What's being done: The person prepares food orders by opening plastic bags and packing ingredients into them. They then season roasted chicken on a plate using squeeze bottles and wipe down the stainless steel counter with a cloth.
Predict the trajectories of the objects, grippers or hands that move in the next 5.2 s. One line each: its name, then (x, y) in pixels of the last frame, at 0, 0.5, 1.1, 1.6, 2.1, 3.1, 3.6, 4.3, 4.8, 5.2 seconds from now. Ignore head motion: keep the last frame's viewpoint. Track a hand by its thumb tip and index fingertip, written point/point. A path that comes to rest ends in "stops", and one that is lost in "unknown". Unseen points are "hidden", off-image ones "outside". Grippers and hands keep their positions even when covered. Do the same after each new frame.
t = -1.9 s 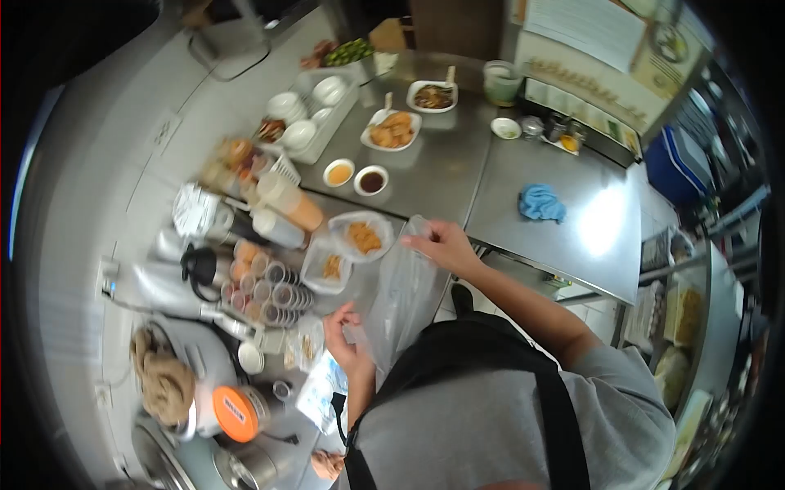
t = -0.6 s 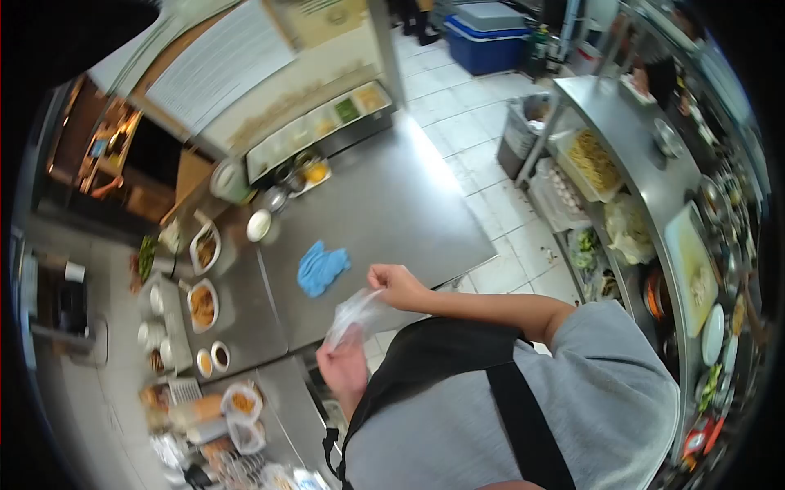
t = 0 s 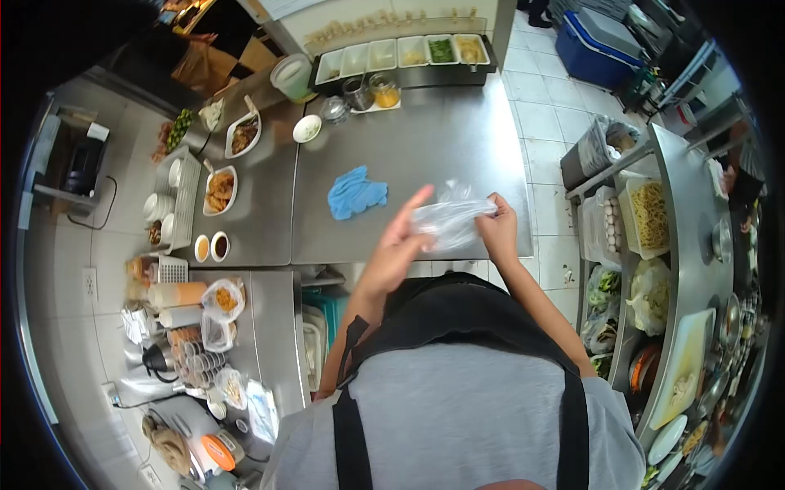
clear plastic bag: (453, 218) (411, 184) (368, 165) (403, 157) (394, 156) stops
metal spoon: hidden hidden hidden hidden hidden (407, 42) (410, 39) (412, 46) (421, 57) (422, 59)
left hand: (429, 240)/(424, 189) (359, 200)/(332, 160) (316, 156)/(319, 141) (366, 159)/(377, 152) (368, 153)/(366, 148) (361, 179)/(359, 167) stops
right hand: (474, 216)/(476, 207) (446, 157)/(453, 172) (394, 162)/(384, 150) (421, 160)/(417, 140) (420, 67)/(423, 60) (422, 36)/(419, 39) (425, 45)/(425, 46) (430, 51)/(421, 46) (433, 69)/(426, 59) (433, 72)/(427, 62)

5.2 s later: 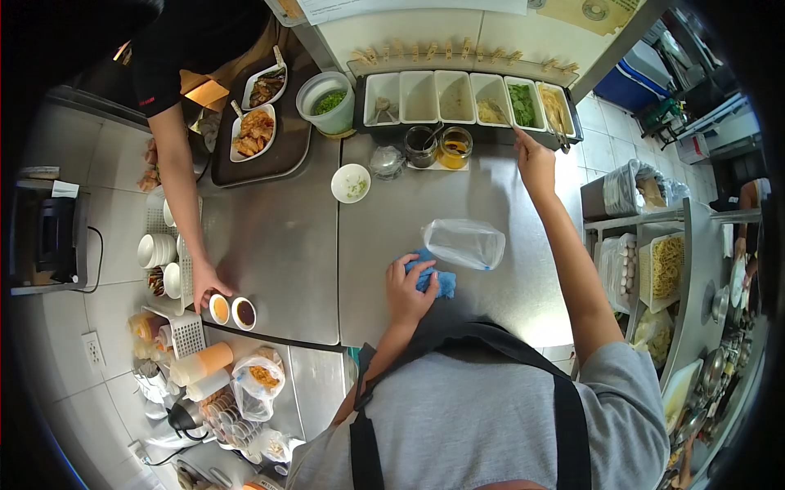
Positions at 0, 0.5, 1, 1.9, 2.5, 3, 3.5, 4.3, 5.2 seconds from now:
blue cloth: (430, 276) (427, 277) (427, 276) (431, 279) (418, 301) stops
white rectangular ingredient container: (491, 100) (491, 100) (491, 100) (499, 100) (512, 224) (490, 263) (476, 257) (466, 259) (482, 257)
metal spoon: (512, 121) (462, 87) (419, 97) hidden hidden hidden hidden hidden hidden
left hand: (434, 276)/(431, 264) (432, 275)/(430, 265) (430, 274)/(427, 264) (437, 263)/(433, 259) (446, 254)/(448, 228) (450, 272)/(451, 233) (476, 274)/(461, 237) (456, 270)/(450, 213) (450, 241)/(453, 226)
right hand: (523, 144)/(516, 128) (483, 107)/(477, 96) (429, 96)/(435, 92) (506, 118)/(523, 113) (529, 259)/(545, 216) (513, 287)/(509, 255) (486, 277)/(467, 265) (481, 298)/(443, 298) (484, 282)/(503, 243)

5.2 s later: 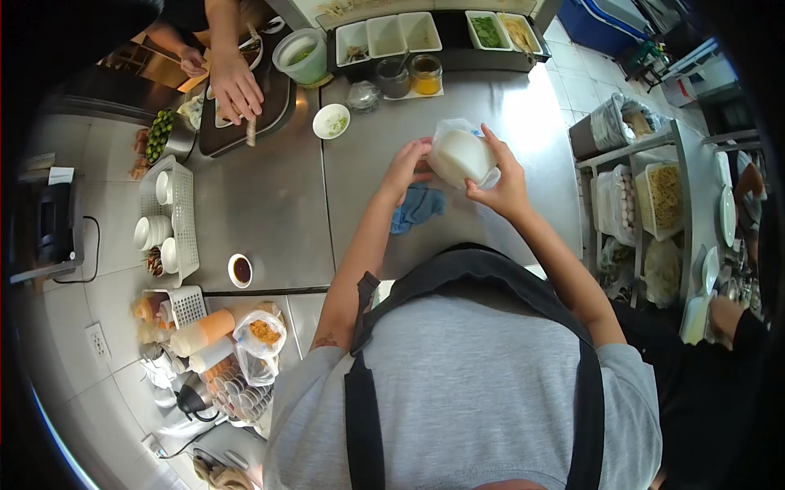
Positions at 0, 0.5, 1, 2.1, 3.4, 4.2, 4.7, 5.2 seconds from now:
clear plastic bag: (454, 149) (471, 178) (477, 178) (460, 157) (457, 156) (464, 148) (455, 153) (465, 154)
white rectangular ingredient container: (465, 158) (496, 169) (491, 172) (470, 159) (487, 121) (495, 95) (488, 148) (473, 20)
left hand: (430, 146)/(433, 139) (449, 172)/(445, 167) (453, 176)/(444, 166) (440, 161)/(430, 158) (444, 122)/(442, 90) (436, 157)/(435, 136) (430, 163)/(428, 135) (391, 190)/(383, 171)
right hand: (470, 179)/(480, 134) (504, 188)/(508, 146) (495, 194)/(514, 156) (477, 181)/(497, 145) (518, 130)/(472, 146) (520, 105)/(506, 118) (500, 166)/(521, 136) (492, 26)/(459, 32)

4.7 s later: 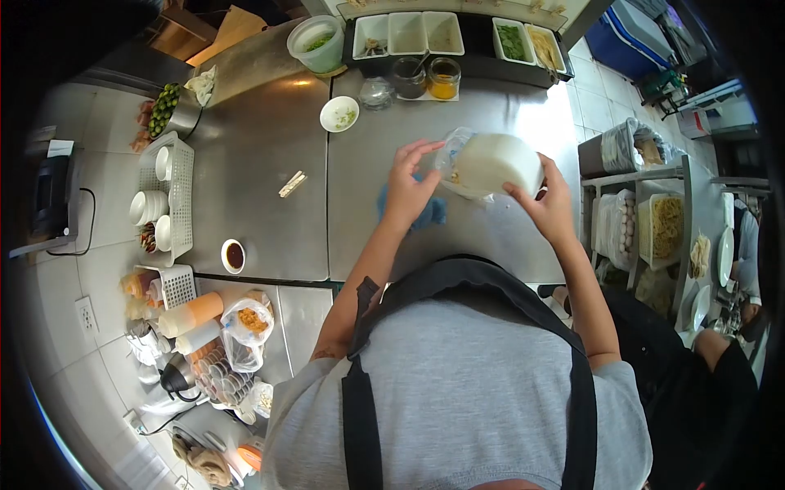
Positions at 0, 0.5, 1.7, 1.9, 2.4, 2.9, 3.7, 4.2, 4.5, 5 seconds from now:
clear plastic bag: (464, 165) (473, 167) (473, 167) (473, 167) (473, 167) (461, 180) (440, 206) (441, 220) (435, 221) (365, 280)
blue cloth: (411, 206) (411, 206) (520, 207) (611, 200) (562, 269) (530, 182) stops
white rectangular ingredient container: (498, 165) (502, 31) (476, 34) stops
left hand: (437, 173)/(438, 145) (394, 197)/(388, 176) (434, 217)/(441, 204) (428, 197)/(433, 182) (409, 172)/(410, 162) (434, 176)/(435, 167) (387, 220)/(400, 210) (419, 231)/(402, 227) (405, 241)/(407, 227) (342, 316)/(333, 292)
right hand: (508, 187)/(533, 158) (520, 39)/(485, 41) (537, 220)/(533, 210) (613, 201)/(618, 196) (566, 273)/(562, 260) (491, 169)/(490, 156) (472, 170)/(462, 170) (467, 210)/(481, 181) (467, 207)/(462, 185) (391, 255)/(386, 250)

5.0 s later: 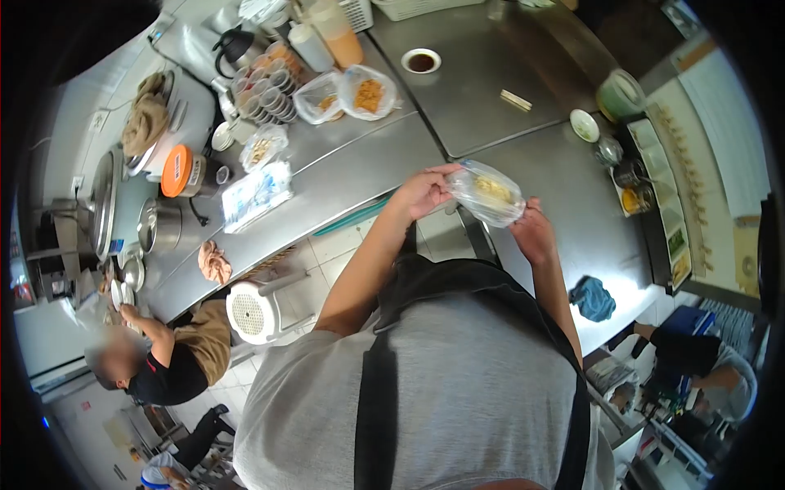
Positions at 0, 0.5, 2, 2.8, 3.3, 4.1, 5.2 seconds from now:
clear plastic bag: (488, 194) (329, 128) (320, 132) stops
left hand: (445, 185)/(461, 168) (294, 135)/(303, 121) (458, 114)/(471, 105) (198, 213)/(196, 208) (199, 249)/(193, 254) (226, 188)/(221, 196) (279, 179)/(262, 161)
right hand: (527, 208)/(530, 202) (361, 121)/(351, 118) (569, 200)/(572, 192) (396, 126)/(397, 129) (358, 124)/(361, 125) (361, 152)/(364, 153) (282, 172)/(287, 162)

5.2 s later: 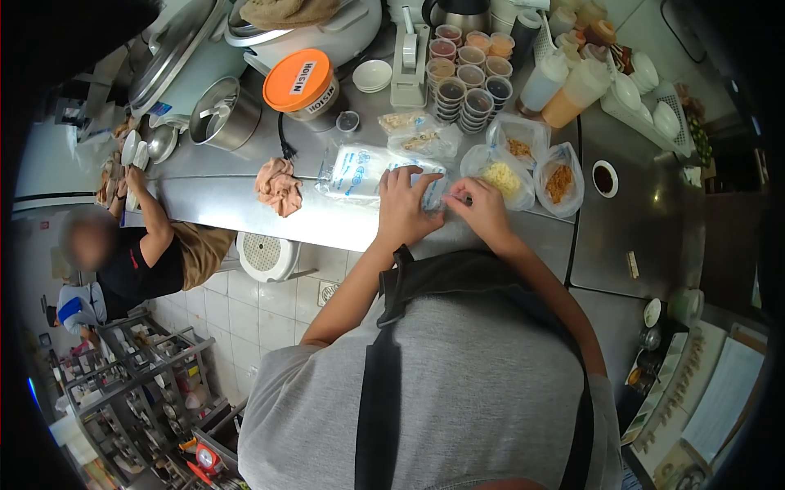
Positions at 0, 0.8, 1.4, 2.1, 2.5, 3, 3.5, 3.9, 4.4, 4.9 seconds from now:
clear plastic bag: (442, 195) (487, 197) (506, 234) (543, 324) (533, 340) (534, 339) (546, 348) (556, 352) (598, 345) (612, 372)
left hand: (441, 209)/(439, 176) (424, 204)/(420, 161) (546, 267)/(540, 252) (536, 333)/(540, 321) (534, 353)/(555, 315) (519, 352)/(539, 333) (528, 377)/(562, 345) (535, 358)/(556, 338) (597, 325)/(629, 315) (626, 354)/(644, 338)
right hand: (447, 200)/(457, 194) (524, 183)/(534, 196) (559, 256)/(562, 258) (569, 328)/(572, 324) (552, 344)/(556, 334) (541, 338)/(544, 332) (557, 336)/(563, 329) (578, 345)/(568, 342) (611, 352)/(598, 347) (608, 392)/(618, 392)

